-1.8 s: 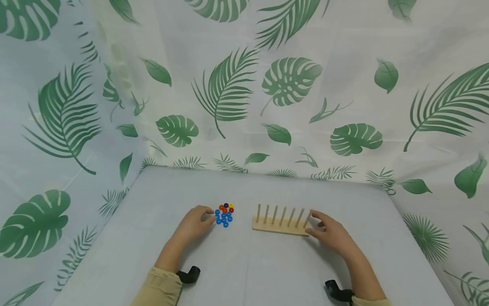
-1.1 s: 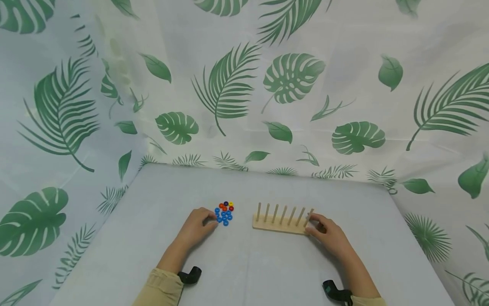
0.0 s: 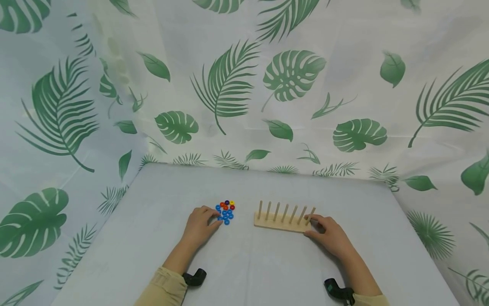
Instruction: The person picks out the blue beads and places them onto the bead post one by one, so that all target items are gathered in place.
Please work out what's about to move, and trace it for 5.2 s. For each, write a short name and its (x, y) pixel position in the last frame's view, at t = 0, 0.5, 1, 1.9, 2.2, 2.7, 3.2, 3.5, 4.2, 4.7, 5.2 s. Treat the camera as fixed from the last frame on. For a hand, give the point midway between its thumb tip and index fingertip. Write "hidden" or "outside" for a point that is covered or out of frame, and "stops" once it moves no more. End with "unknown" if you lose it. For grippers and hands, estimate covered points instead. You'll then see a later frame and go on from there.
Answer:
blue bead: (220, 218) (219, 218) (221, 214) (248, 197) (259, 197) (261, 201) (261, 205) (261, 209) (260, 215) stops
left hand: (229, 218) (228, 218) (231, 215) (258, 198) (267, 198) (272, 201) (271, 206) (269, 209) (269, 214) stops

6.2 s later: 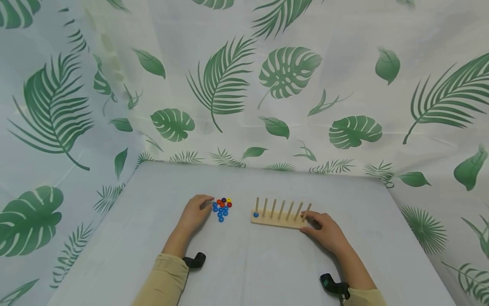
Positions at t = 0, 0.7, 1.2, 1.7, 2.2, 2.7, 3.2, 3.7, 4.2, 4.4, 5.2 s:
blue bead: (215, 205) (215, 205) (213, 206) (212, 205) (211, 204) (211, 202) (212, 202) (222, 199) (247, 192) (252, 193) (258, 197)
left hand: (221, 201) (223, 204) (222, 206) (221, 207) (221, 204) (221, 203) (222, 203) (230, 200) (255, 194) (260, 195) (267, 198)

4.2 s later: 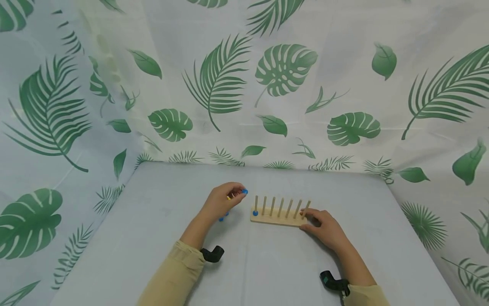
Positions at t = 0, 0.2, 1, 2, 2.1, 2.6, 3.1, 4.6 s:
blue bead: (245, 191) (250, 192) (256, 196) (256, 208) stops
left hand: (253, 193) (259, 193) (265, 197) (264, 208) (265, 208) (264, 210) (264, 210) (227, 202)

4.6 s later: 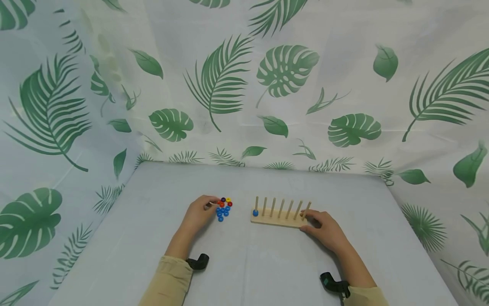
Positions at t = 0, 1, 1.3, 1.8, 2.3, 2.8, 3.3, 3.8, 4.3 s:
blue bead: (219, 210) (219, 210) (218, 209) (217, 209) (217, 209) (217, 209) (217, 209) (218, 205) (231, 197)
left hand: (228, 203) (226, 209) (226, 209) (227, 210) (227, 210) (227, 209) (226, 209) (228, 204) (240, 197)

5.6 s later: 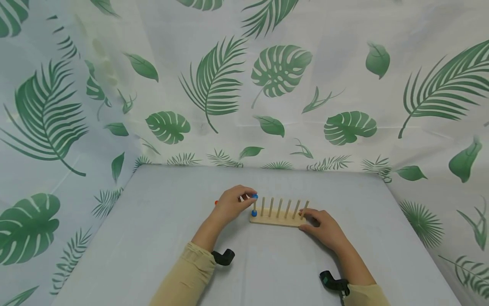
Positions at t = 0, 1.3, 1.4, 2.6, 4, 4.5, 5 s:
blue bead: (254, 196) (254, 210) stops
left hand: (264, 197) (263, 210) (263, 210) (237, 201) (227, 219) stops

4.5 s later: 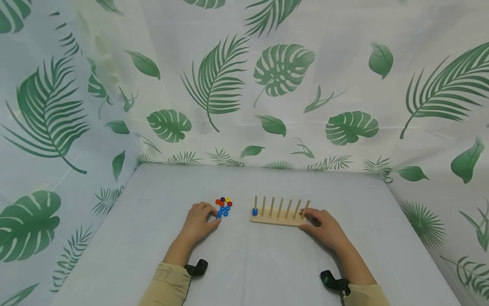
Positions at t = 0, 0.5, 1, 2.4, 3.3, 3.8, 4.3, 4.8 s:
blue bead: (219, 218) (218, 218) (218, 217) (216, 212) (236, 197) (249, 194) (256, 195) (257, 197)
left hand: (227, 217) (227, 217) (226, 217) (225, 211) (244, 199) (257, 195) (264, 197) (264, 198)

